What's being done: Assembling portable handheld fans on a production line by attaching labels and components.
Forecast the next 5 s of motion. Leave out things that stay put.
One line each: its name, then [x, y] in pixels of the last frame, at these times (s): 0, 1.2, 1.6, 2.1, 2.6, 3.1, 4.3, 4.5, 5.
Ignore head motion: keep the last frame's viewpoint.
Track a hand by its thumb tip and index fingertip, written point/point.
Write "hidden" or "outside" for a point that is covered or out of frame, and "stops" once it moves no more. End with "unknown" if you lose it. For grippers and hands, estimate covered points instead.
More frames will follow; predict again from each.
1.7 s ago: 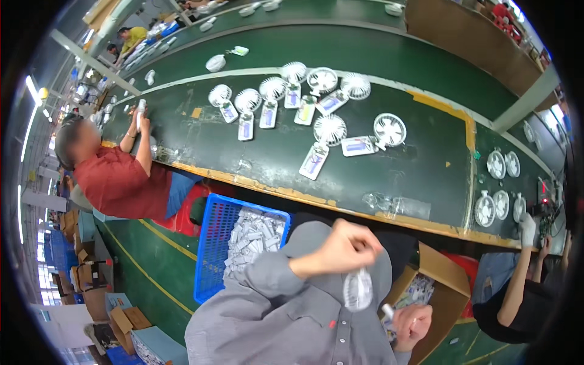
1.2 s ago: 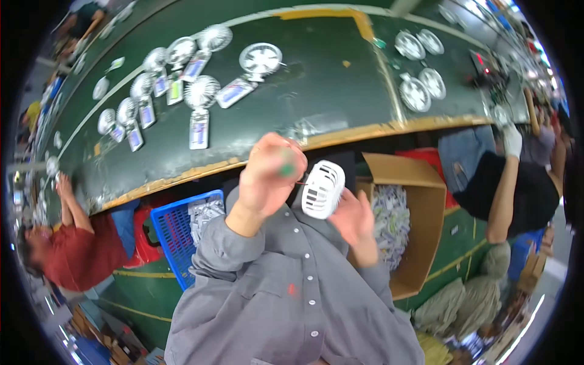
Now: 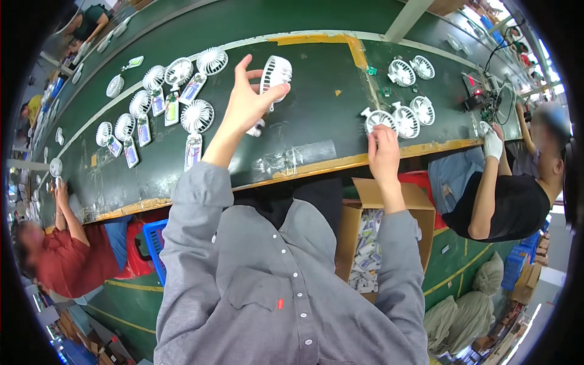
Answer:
white fan head: [381, 123] [426, 104] stops
white fan head: [276, 78] hidden hidden [297, 273] [295, 244] [292, 205] [407, 108] stops
white fan head: [115, 86] [115, 86] [115, 86] [115, 86] [115, 86] [115, 86] [115, 86] [115, 86] [231, 15]
fan handle with purple battery: [255, 128] [322, 260] [324, 272] [327, 277] [352, 294] hidden hidden hidden hidden
fan handle with green battery: [134, 62] [134, 62] [134, 62] [134, 62] [134, 62] [134, 62] [134, 62] [134, 62] [253, 25]
left hand: [287, 88]/[252, 61] [309, 239]/[325, 222] [308, 238]/[312, 232] [324, 251]/[328, 246] [330, 270]/[335, 268] [248, 198]/[253, 188] [232, 76]/[218, 53] [228, 44]/[207, 23] [237, 27]/[229, 6]
right hand: [372, 136]/[375, 134] [322, 223]/[312, 228] [317, 235]/[318, 240] [344, 248]/[338, 256] [352, 291]/[353, 296] [362, 227]/[366, 208] [392, 140]/[402, 129] [360, 165]/[369, 150] [336, 184]/[349, 167]

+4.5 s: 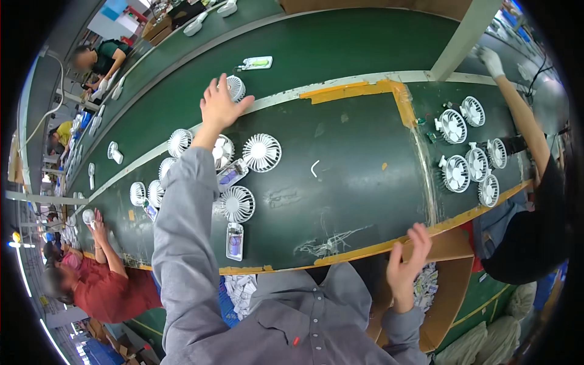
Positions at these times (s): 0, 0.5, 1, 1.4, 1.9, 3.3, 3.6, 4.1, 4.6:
white fan head: [234, 89] [239, 99] [296, 303] hidden hidden hidden hidden hidden [348, 320]
fan handle with green battery: [256, 63] [275, 111] [309, 319] [354, 329] [360, 340] [353, 363] outside [428, 327] hidden
left hand: [250, 99]/[223, 75] [251, 115]/[236, 76] [293, 313]/[302, 270] [339, 329]/[358, 321] [338, 335]/[346, 322] [344, 348]/[339, 347] [346, 362]/[340, 358] [314, 340]/[309, 340] [275, 293]/[288, 307]
right hand: [401, 245]/[411, 231] [374, 271]/[389, 256] [328, 312]/[323, 310] [350, 315]/[344, 314] [350, 322]/[347, 328] [350, 348]/[352, 349] [354, 361]/[357, 363] [428, 311]/[425, 315] [368, 309]/[353, 286]

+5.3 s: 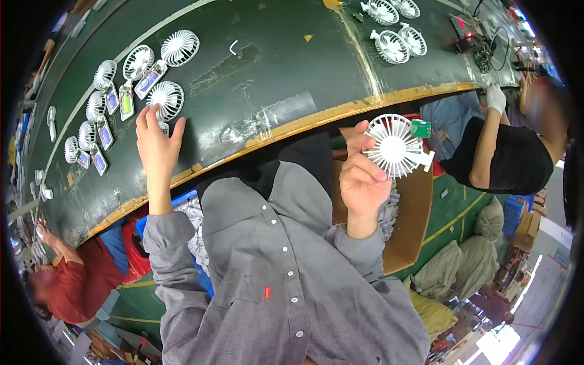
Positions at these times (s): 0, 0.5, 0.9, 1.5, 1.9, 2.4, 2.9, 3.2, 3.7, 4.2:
white fan head: [394, 146] [370, 93] [383, 44] [403, 45] stops
white fan head: [165, 99] [174, 99] [157, 92] [196, 158] [215, 193] [234, 225] [266, 205] [345, 203] [297, 211] [343, 220]
fan handle with purple battery: hidden hidden [208, 102] [317, 166] [316, 203] [336, 240] [339, 250] [324, 256] [376, 219] hidden
left hand: [181, 121]/[158, 104] [189, 108]/[155, 88] [181, 109]/[150, 73] [204, 183]/[185, 123] [289, 188]/[297, 160] [302, 219]/[319, 210] [307, 229]/[322, 217] [300, 227]/[309, 217] [234, 212]/[239, 201] [267, 147]/[283, 120]
right hand: [390, 145]/[364, 121] [383, 100]/[371, 83] [395, 44]/[397, 49] [311, 169]/[300, 141] [364, 200]/[310, 176] [315, 216]/[319, 220] [320, 223]/[314, 223] [303, 225]/[301, 231] [376, 205]/[372, 206] [319, 195]/[316, 173]

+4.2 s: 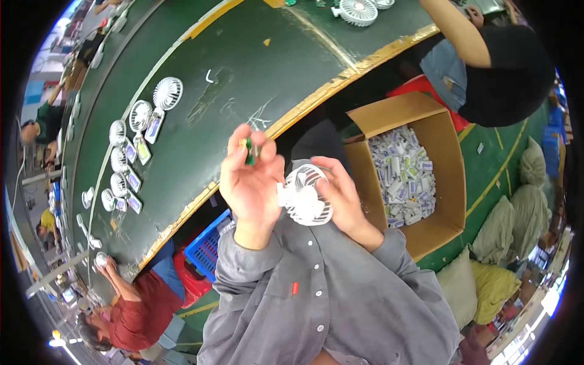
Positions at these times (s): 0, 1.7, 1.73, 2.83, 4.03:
white fan head: [308, 194] [327, 9] stops
white fan head: [168, 93] [198, 107] [225, 104] [268, 200] [279, 168]
fan handle with purple battery: [154, 125] [241, 115] [245, 119] [347, 225] hidden
left hand: [233, 151]/[242, 124] [237, 126]/[176, 76] [242, 134]/[181, 82] [313, 211]/[321, 196] [231, 165]/[227, 148]
right hand: [317, 180]/[312, 161] [267, 132]/[267, 85] [270, 139]/[268, 101] [344, 212]/[342, 221] [325, 194]/[341, 150]

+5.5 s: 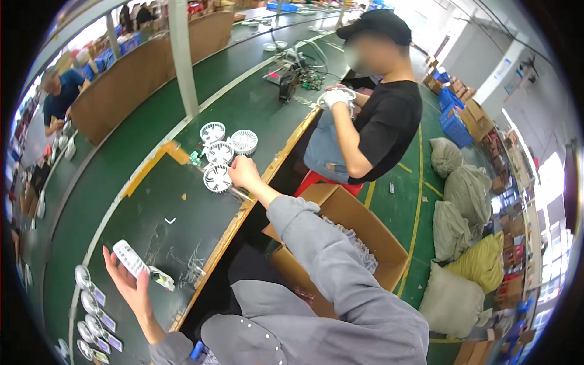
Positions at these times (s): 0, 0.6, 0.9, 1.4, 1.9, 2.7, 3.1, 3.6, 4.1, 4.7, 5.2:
white fan head: [130, 259] [170, 307] [177, 321] [198, 317] [182, 323] [216, 283] [247, 237] [214, 219] [213, 181] stops
white fan head: [82, 276] [82, 276] [82, 276] [82, 276] [82, 276] [82, 276] [82, 276] [96, 272] [148, 269] [176, 290] [215, 293]
fan handle with green battery: [162, 278] [240, 320] [245, 333] [264, 314] [290, 303] hidden hidden hidden hidden hidden hidden
fan handle with purple battery: [97, 294] [97, 294] [97, 294] [97, 294] [97, 294] [97, 294] [97, 294] [115, 270] [169, 259] [237, 294] [268, 303]
left hand: [143, 271]/[106, 248] [168, 325]/[155, 288] [174, 328]/[162, 311] [243, 310]/[240, 299] [187, 317]/[182, 312] [179, 303]/[173, 288] [123, 280]/[106, 273] [138, 279]/[122, 273] [159, 276]/[141, 253] [199, 294]/[176, 271] [251, 301]/[243, 288]
right hand: [229, 171]/[234, 169] [221, 310]/[223, 312] [241, 324]/[232, 326] [249, 301]/[248, 304] [286, 276]/[291, 282] [250, 253]/[230, 259] [256, 234]/[242, 244] [232, 209]/[229, 210] [239, 173]/[242, 166] [237, 305]/[230, 297] [255, 291]/[260, 300]

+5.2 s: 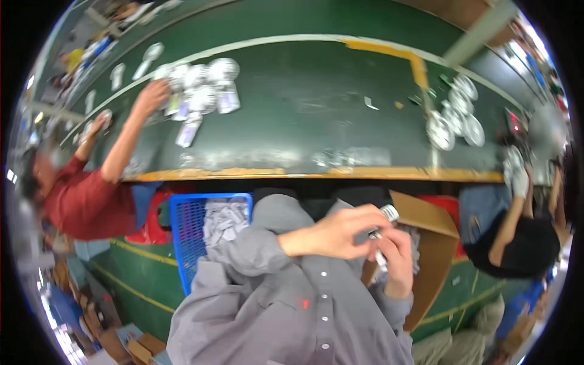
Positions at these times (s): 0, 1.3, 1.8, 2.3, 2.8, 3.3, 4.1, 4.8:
white fan head: [387, 214] [389, 225] [436, 200] [432, 137] [434, 131] stops
white fan head: [222, 72] [222, 72] [222, 72] [349, 127] [352, 141] [337, 180] hidden hidden
fan handle with purple battery: [228, 99] [228, 99] [287, 127] [354, 166] [363, 184] [353, 235] [388, 244] [368, 280]
left hand: [371, 242]/[386, 229] [355, 190]/[365, 164] [256, 108]/[240, 89] [330, 145]/[353, 120] [354, 159]/[351, 136] [350, 189]/[349, 164] [375, 249]/[374, 242] [359, 249]/[378, 235]
right hand: [380, 239]/[372, 248] [379, 214]/[362, 204] [422, 195]/[404, 188] [439, 141]/[441, 144] [352, 184]/[368, 178] [356, 247]/[357, 232] [405, 226]/[391, 227] [382, 242]/[372, 249]

